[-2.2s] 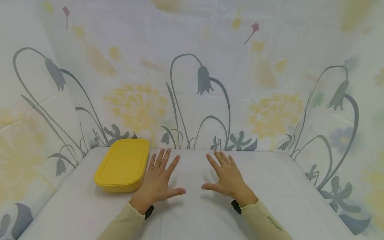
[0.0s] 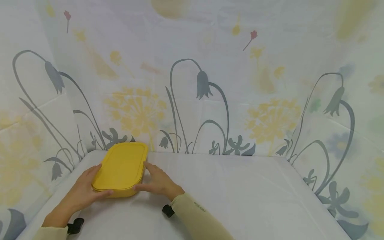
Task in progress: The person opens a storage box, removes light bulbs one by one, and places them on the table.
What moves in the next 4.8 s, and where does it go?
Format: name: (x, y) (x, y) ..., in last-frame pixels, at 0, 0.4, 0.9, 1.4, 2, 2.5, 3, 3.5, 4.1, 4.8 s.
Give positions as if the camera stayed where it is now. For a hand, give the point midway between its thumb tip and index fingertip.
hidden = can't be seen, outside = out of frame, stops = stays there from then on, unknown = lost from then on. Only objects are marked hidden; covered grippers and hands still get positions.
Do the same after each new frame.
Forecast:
yellow storage box: (122, 176) (121, 176) (121, 176) (124, 176) (134, 176) (144, 176) (153, 177) (166, 177) (176, 177) (183, 176)
yellow box lid: (122, 166) (121, 166) (121, 166) (124, 166) (134, 166) (144, 166) (152, 166) (165, 167) (176, 167) (182, 166)
left hand: (110, 176) (107, 177) (106, 177) (110, 177) (120, 178) (131, 178) (140, 178) (154, 178) (166, 178) (172, 178)
right hand: (140, 173) (138, 173) (137, 173) (140, 173) (150, 173) (161, 173) (170, 174) (183, 174) (194, 175) (200, 174)

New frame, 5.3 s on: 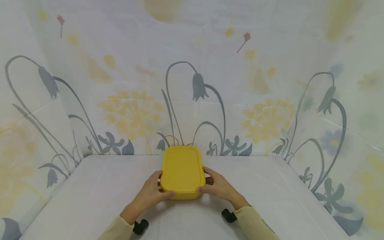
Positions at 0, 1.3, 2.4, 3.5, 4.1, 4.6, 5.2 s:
yellow box lid: (183, 169) (183, 168) (182, 167) (171, 165) (160, 165) (152, 165) (141, 165)
left hand: (172, 179) (173, 180) (172, 178) (159, 176) (148, 177) (138, 177) (127, 177)
right hand: (201, 176) (198, 177) (198, 176) (187, 173) (175, 173) (168, 173) (158, 174)

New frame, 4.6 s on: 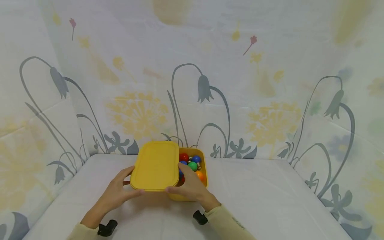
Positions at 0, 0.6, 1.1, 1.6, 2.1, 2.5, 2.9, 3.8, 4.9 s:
yellow box lid: (156, 165) (146, 165) (140, 166) (133, 165) (128, 166) (125, 166) (126, 169) (129, 174) (130, 177)
left hand: (142, 177) (132, 177) (125, 176) (117, 175) (111, 175) (107, 176) (108, 178) (112, 183) (114, 186)
right hand: (172, 174) (162, 174) (154, 176) (147, 176) (142, 175) (138, 175) (137, 180) (142, 184) (144, 187)

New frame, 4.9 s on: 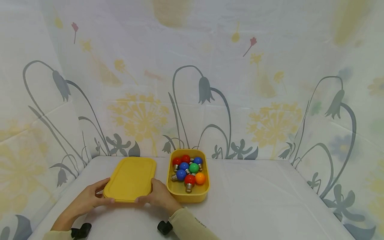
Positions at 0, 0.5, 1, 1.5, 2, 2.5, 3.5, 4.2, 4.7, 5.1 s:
left hand: (116, 187) (116, 191) (116, 189) (118, 186) (127, 182) (149, 185) (176, 182) stops
right hand: (146, 189) (146, 190) (147, 188) (145, 185) (150, 179) (168, 175) (189, 175) (188, 176) (186, 181) (184, 182)

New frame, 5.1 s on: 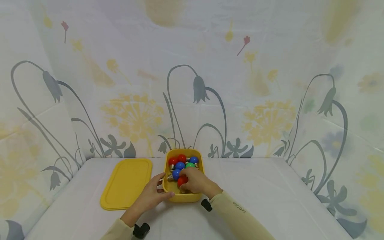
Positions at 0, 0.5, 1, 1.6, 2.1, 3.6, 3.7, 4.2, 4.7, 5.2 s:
red light bulb: (183, 182) (182, 182) (182, 182) (183, 177) (193, 165) (212, 165) stops
right hand: (181, 182) (180, 181) (180, 182) (182, 176) (191, 163) (211, 162) (211, 162) (211, 163) (213, 161) (210, 159)

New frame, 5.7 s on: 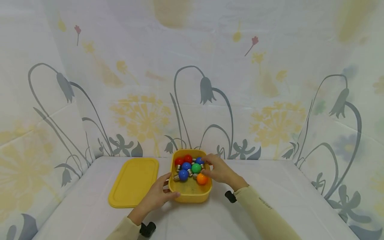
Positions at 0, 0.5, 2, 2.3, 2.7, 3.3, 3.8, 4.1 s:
orange light bulb: (202, 179) (202, 179) (194, 182) (193, 182) (199, 172) (216, 164) (224, 165) (226, 166)
right hand: (202, 166) (198, 175) (192, 183) (191, 182) (197, 172) (215, 163) (222, 164) (224, 166)

